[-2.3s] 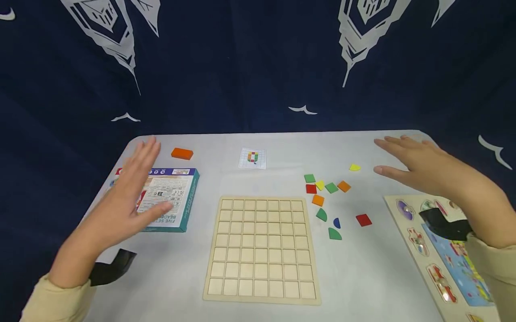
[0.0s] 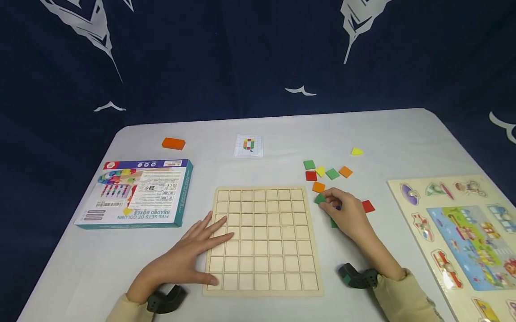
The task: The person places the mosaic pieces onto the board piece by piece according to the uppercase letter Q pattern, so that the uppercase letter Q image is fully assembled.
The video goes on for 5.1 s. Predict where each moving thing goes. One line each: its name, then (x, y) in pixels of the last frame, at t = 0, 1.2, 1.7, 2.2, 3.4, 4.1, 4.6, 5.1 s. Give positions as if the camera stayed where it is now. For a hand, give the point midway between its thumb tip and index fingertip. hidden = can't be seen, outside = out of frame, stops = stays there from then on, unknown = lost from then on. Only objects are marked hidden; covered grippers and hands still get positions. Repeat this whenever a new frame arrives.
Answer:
green quarter-circle tile: (320, 199) (284, 221) (281, 230) (281, 230) (283, 229) (278, 242) (280, 241) (276, 243)
right hand: (327, 202) (304, 213) (290, 227) (284, 233) (292, 227) (287, 238) stops

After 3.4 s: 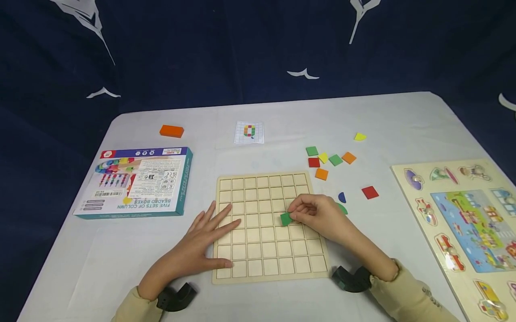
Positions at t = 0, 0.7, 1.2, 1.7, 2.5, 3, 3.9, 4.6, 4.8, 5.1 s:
green quarter-circle tile: (286, 218) (282, 231) (284, 230) (280, 232) stops
green quarter-circle tile: (343, 209) (343, 209) (343, 209) (343, 209) (343, 209) (343, 209) (337, 209) (280, 204) (269, 210) (258, 221)
right hand: (296, 216) (290, 226) (290, 225) (289, 229) (289, 231) (342, 204) (341, 210) (287, 201) (273, 204) (261, 219)

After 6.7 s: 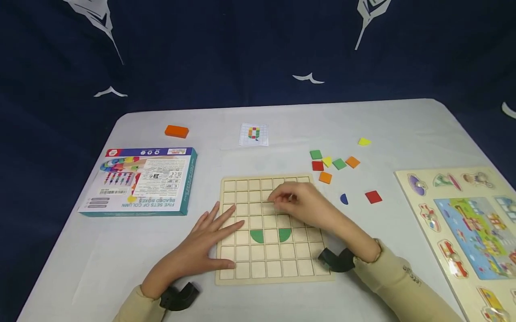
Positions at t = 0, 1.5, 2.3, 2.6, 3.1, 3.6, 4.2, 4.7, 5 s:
orange square tile: (325, 177) (324, 178) (259, 207) (257, 217) (256, 222) stops
right hand: (278, 205) (332, 175) (268, 203) (264, 213) (263, 216) (331, 152) (358, 162) (362, 161) (358, 148)

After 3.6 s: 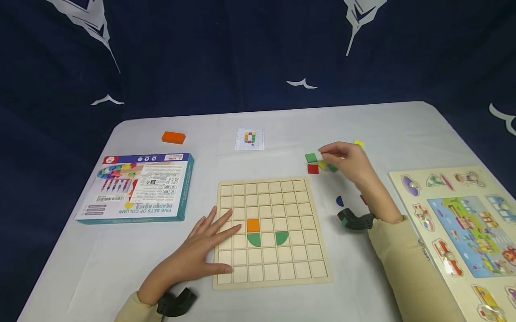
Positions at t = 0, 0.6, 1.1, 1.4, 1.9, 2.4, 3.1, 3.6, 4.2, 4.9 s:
orange square tile: (347, 164) (347, 164) (346, 165) (342, 155) (261, 191) (251, 209) stops
right hand: (326, 154) (353, 164) (356, 163) (352, 150) (273, 187) (259, 206) (259, 209) (264, 200) (333, 152) (328, 164)

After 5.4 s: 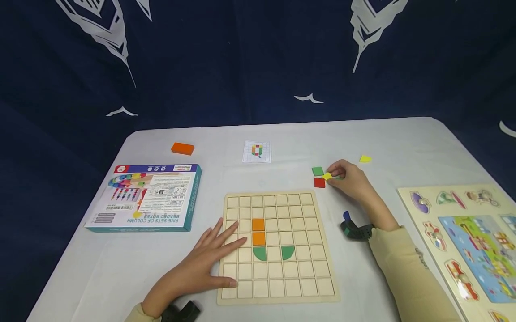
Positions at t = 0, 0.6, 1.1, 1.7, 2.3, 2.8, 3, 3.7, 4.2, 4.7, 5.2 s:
yellow tile: (327, 176) (326, 174) (325, 175) (314, 172) (283, 205) (282, 210) stops
green square tile: (318, 171) (318, 171) (318, 171) (318, 171) (318, 171) (318, 171) (318, 171) (318, 171) (315, 169) (309, 174) (285, 214)
right hand: (335, 176) (330, 175) (331, 176) (321, 171) (288, 203) (289, 209) (289, 208) (323, 167) (321, 169) (318, 171) (295, 211)

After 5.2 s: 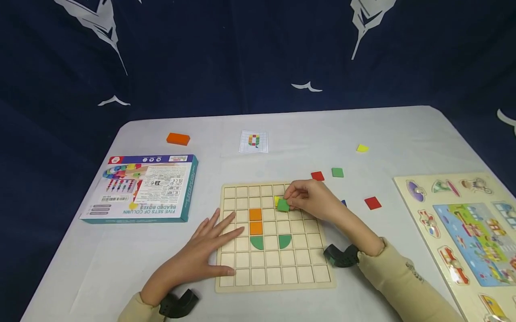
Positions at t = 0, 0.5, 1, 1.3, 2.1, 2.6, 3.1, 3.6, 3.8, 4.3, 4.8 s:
green square tile: (337, 172) (337, 172) (337, 172) (337, 172) (336, 170) (294, 194) (284, 222) (284, 227) stops
right hand: (293, 202) (290, 209) (329, 165) (344, 165) (343, 166) (303, 190) (292, 219) (291, 223) (298, 206) (324, 172) (324, 176)

